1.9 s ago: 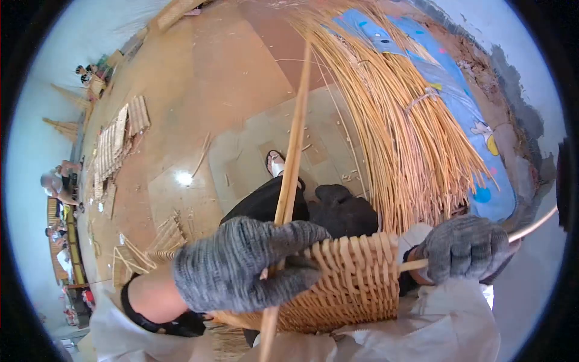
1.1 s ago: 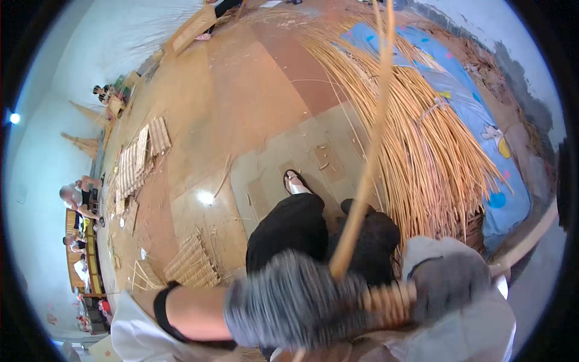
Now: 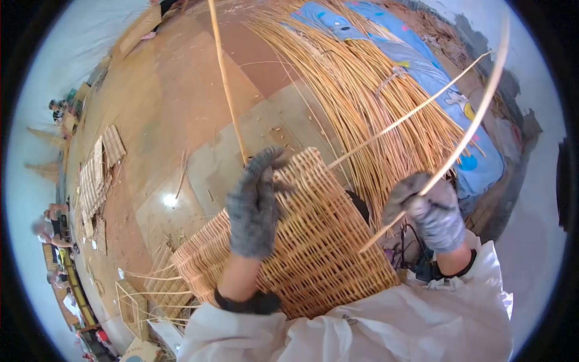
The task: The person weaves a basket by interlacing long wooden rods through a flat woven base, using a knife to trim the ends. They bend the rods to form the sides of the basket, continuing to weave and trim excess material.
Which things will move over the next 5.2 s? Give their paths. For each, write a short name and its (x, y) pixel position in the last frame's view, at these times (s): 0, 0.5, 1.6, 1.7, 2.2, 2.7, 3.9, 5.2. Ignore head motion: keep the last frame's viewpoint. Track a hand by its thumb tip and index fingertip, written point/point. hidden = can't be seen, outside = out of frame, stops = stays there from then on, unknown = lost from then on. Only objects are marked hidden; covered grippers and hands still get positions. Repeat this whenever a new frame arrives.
flat woven wicker base: (289, 244) (302, 221) (291, 209) (287, 210) (282, 228) (294, 247) (286, 233) (282, 204)
long willow rod: (416, 110) (398, 122) (371, 131) (371, 135) (373, 130) (398, 129) (378, 131) (326, 95)
long willow rod: (470, 131) (501, 160) (400, 131) (403, 136) (433, 207) (414, 145) (401, 147) (349, 111)
long willow rod: (230, 104) (281, 118) (283, 130) (287, 133) (276, 135) (464, 157) (421, 158) (393, 125)
left hand: (294, 180)/(285, 155) (329, 182)/(304, 149) (326, 187)/(303, 151) (329, 188)/(306, 153) (321, 190)/(296, 155) (337, 258)/(303, 209) (331, 260)/(293, 218) (333, 241)/(294, 208)
right hand: (401, 221)/(385, 212) (481, 196)/(478, 200) (406, 139)/(392, 148) (411, 140)/(397, 155) (412, 166)/(403, 181) (419, 202)/(420, 193) (414, 180)/(408, 183) (363, 191)/(365, 187)

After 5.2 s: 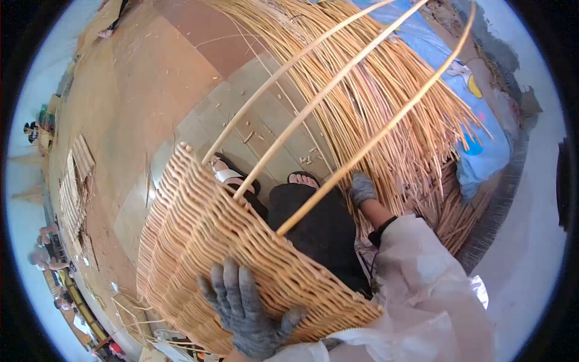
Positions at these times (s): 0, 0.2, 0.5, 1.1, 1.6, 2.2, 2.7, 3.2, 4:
flat woven wicker base: (226, 262) (233, 251) (228, 270) (217, 318) (207, 325) (209, 343) (223, 335) (229, 290) (214, 276)
long willow rod: (280, 72) (277, 74) (311, 52) outside (260, 132) (373, 264) (348, 107) (319, 64) (269, 84)
long willow rod: (321, 95) (329, 98) (343, 73) (473, 20) (388, 140) (394, 279) (386, 138) (357, 82) (305, 107)
long willow rod: (398, 118) (409, 141) (422, 111) (537, 124) (480, 223) (482, 298) (483, 192) (419, 139) (362, 154)
long willow rod: hidden hidden hidden (541, 217) hidden (164, 309) (531, 287) (459, 181) (410, 170)
long willow rod: hidden hidden hidden (543, 226) hidden (151, 309) (138, 306) (157, 278) (156, 260)
long willow rod: hidden hidden hidden (544, 211) hidden (155, 309) (134, 301) (152, 273) (150, 254)
long willow rod: hidden hidden hidden (551, 207) hidden (139, 295) (122, 276) (141, 247) (153, 230)
left hand: (303, 304)/(243, 267) (311, 300)/(248, 263) (311, 303)/(249, 265) (302, 311)/(240, 285) (236, 309)/(216, 297) (235, 343)/(224, 318) (202, 325)/(181, 298) (219, 301)/(175, 290) (219, 293)/(180, 280)
right hand: (349, 182)/(352, 176) (343, 194)/(348, 190) (356, 186)/(363, 179) (529, 244)/(512, 259) unknown

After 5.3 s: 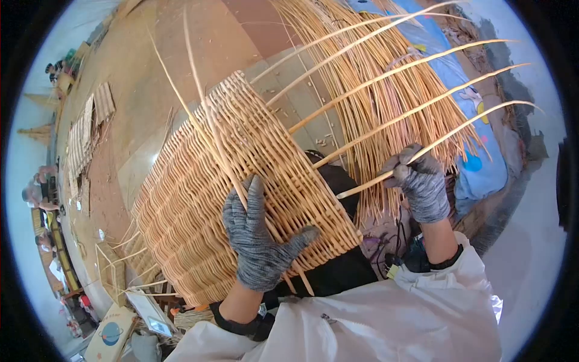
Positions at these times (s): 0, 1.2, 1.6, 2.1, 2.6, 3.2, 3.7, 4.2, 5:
flat woven wicker base: (240, 190) (237, 180) (230, 174) (219, 208) (205, 238) (234, 197) (243, 181) (230, 183) (233, 195)
long willow rod: (335, 33) (307, 45) (308, 45) (320, 32) (367, 40) (305, 30) (275, 46) (270, 51) (420, 56)
long willow rod: (353, 44) (329, 56) (330, 56) (343, 37) (383, 44) (319, 40) (298, 53) (304, 54) (437, 73)
long willow rod: (394, 71) (373, 78) (364, 84) (385, 66) (421, 84) (373, 50) (359, 58) (359, 68) (454, 119)
long willow rod: (421, 107) (402, 114) (391, 115) (410, 99) (447, 119) (400, 81) (382, 88) (386, 100) (463, 166)
long willow rod: (443, 138) (422, 133) (418, 146) (463, 231) (461, 159) (430, 115) (418, 119) (419, 131) (461, 220)
long willow rod: (213, 152) (225, 140) (234, 137) (227, 144) (366, 180) (463, 148) (422, 124) (436, 143) (471, 245)
long willow rod: (217, 140) (239, 147) (253, 148) (240, 153) (192, 151) (278, 143) (282, 141) (288, 145) (349, 142)
left hand: (314, 234)/(260, 181) (319, 234)/(270, 178) (326, 226)/(279, 176) (308, 222)/(259, 176) (250, 231)/(228, 195) (343, 237)/(291, 180) (344, 221)/(298, 173) (342, 225)/(300, 180) (333, 282)/(325, 205)
right hand: (397, 169)/(402, 160) (393, 164)/(396, 151) (425, 147)/(405, 179) (424, 219)/(399, 218) (348, 267)/(348, 236) (393, 182)/(400, 175) (370, 182)/(372, 171) (443, 145)/(423, 172) (475, 246)/(443, 263)

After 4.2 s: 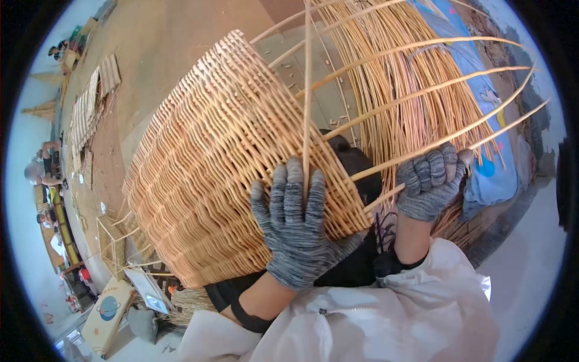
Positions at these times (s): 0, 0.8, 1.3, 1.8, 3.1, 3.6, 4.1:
flat woven wicker base: (235, 167) (238, 185) (256, 163) (250, 141) (273, 154) (206, 192) (244, 226)
long willow rod: (294, 16) (481, 53) (434, 11) (337, 8) (482, 55) hidden hidden
long willow rod: (335, 24) (496, 77) (430, 49) (354, 32) hidden hidden hidden
long willow rod: (398, 50) (504, 133) (446, 119) (382, 75) hidden hidden hidden
long willow rod: (425, 91) (503, 187) (455, 206) (404, 136) hidden hidden hidden
long willow rod: (457, 133) (489, 243) (441, 282) (415, 200) hidden hidden hidden
long willow rod: (470, 148) (489, 267) (438, 310) (472, 261) (494, 213) (456, 131) (370, 41)
long willow rod: (307, 127) (386, 135) (374, 141) (365, 112) hidden hidden hidden
left hand: (358, 224)/(318, 170) (343, 288)/(348, 206) (317, 260)/(335, 220) (321, 228)/(333, 188) (434, 240)/(454, 209) (406, 231)/(415, 175) (288, 162)/(282, 129)
right hand: (476, 152)/(453, 179) (492, 268)/(459, 282) (452, 328)/(433, 325) (440, 275)/(421, 269) (359, 271)/(353, 253) (282, 333)/(268, 309) (372, 257)/(371, 258)

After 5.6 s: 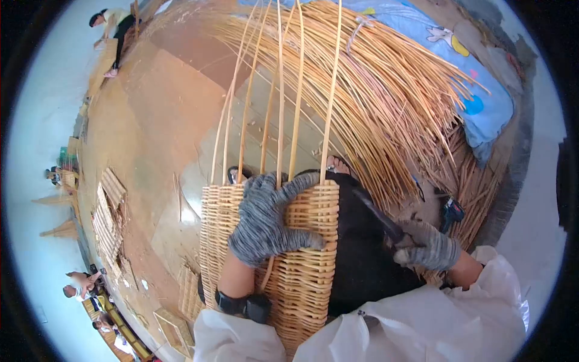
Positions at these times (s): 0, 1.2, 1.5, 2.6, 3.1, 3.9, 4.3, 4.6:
flat woven wicker base: (271, 262) (270, 256) (270, 257) (258, 266) (252, 265) (252, 267) (258, 266) (259, 265)
long willow rod: (226, 104) (227, 112) (227, 112) (198, 150) (196, 155) stops
long willow rod: (237, 72) (235, 84) (235, 85) (201, 132) (199, 136) (195, 137) (195, 137) (198, 141)
long willow rod: (252, 77) (247, 93) (247, 93) (217, 132) stops
long willow rod: (271, 95) (265, 105) (266, 105) (234, 128) (234, 128) (229, 128) (236, 129) (236, 133)
long willow rod: (299, 86) (290, 101) (291, 101) (254, 105) (251, 109) (250, 109) (257, 109) (257, 110)
long willow rod: (332, 91) (320, 100) (321, 101) (280, 87) (272, 84) (272, 90) (290, 95) (286, 90)
long willow rod: (280, 131) (276, 145) (278, 145) (256, 145) (255, 140) (257, 145) (262, 144) (263, 144)
metal awl with wooden handle: (389, 226) (387, 240) (389, 240) (369, 216) (342, 201) (358, 207) (361, 208) (370, 217)
left hand: (323, 248)/(311, 181) (316, 252)/(306, 179) (316, 251)/(306, 176) (309, 240)/(287, 177) (308, 241)/(286, 175) (307, 241)/(290, 177) (311, 244)/(295, 178) (313, 241)/(296, 178)
right hand: (397, 258)/(390, 231) (400, 259)/(386, 229) (403, 249)/(384, 227) (381, 224)/(360, 204) (377, 210)/(342, 194) (371, 223)/(345, 202) (374, 212)/(347, 204) (371, 233)/(356, 208)

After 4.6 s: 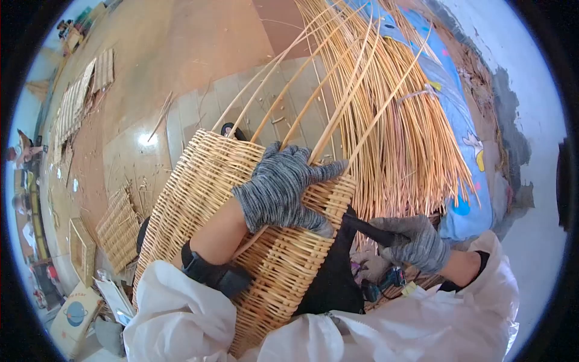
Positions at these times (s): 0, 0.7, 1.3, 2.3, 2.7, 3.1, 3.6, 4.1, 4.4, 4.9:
flat woven wicker base: (244, 231) (248, 225) (249, 225) (234, 248) (207, 305) (242, 277) (255, 244) (254, 235) (250, 236) (227, 247)
long willow rod: (258, 74) (259, 76) (263, 76) (267, 69) (285, 60) (330, 73) (318, 67) (290, 71) (287, 69) (277, 68)
long willow rod: (276, 65) (277, 63) (282, 63) (292, 54) (335, 39) (356, 61) (345, 54) (314, 60) (312, 56) (304, 55)
long willow rod: (297, 72) (294, 75) (299, 73) (318, 70) (370, 82) (384, 79) (361, 68) (336, 69) (333, 66) (325, 69)
long willow rod: (318, 88) (314, 88) (317, 88) (345, 85) (415, 119) (400, 108) (379, 90) (355, 83) (353, 80) (347, 87)
long willow rod: (356, 86) (349, 86) (351, 83) (389, 86) (456, 140) (431, 115) (404, 99) (379, 96) (379, 93) (386, 83)
long willow rod: (394, 92) (383, 93) (386, 92) (431, 105) (510, 154) (461, 132) (436, 112) (415, 102) (414, 101) (424, 91)
long willow rod: (335, 116) (329, 115) (332, 116) (352, 122) (400, 209) (443, 334) (447, 295) (441, 281) (443, 279) (488, 280)
metal awl with wooden handle: (385, 237) (381, 219) (383, 220) (382, 223) (398, 277) (403, 254) (394, 238) (397, 233) (396, 233) (399, 251)
left hand: (323, 234)/(337, 166) (321, 229)/(333, 160) (321, 230)/(335, 160) (331, 172)/(345, 149) (354, 270)/(380, 232) (333, 288)/(339, 277) (329, 236)/(353, 172) (333, 233)/(349, 166) stops
right hand: (381, 251)/(373, 223) (380, 235)/(366, 209) (380, 235)/(363, 210) (391, 236)/(388, 225) (401, 282)/(418, 250) (427, 337)/(421, 323) (430, 290)/(429, 283) (401, 267)/(414, 265) (399, 265)/(410, 261) (401, 260)/(415, 259)

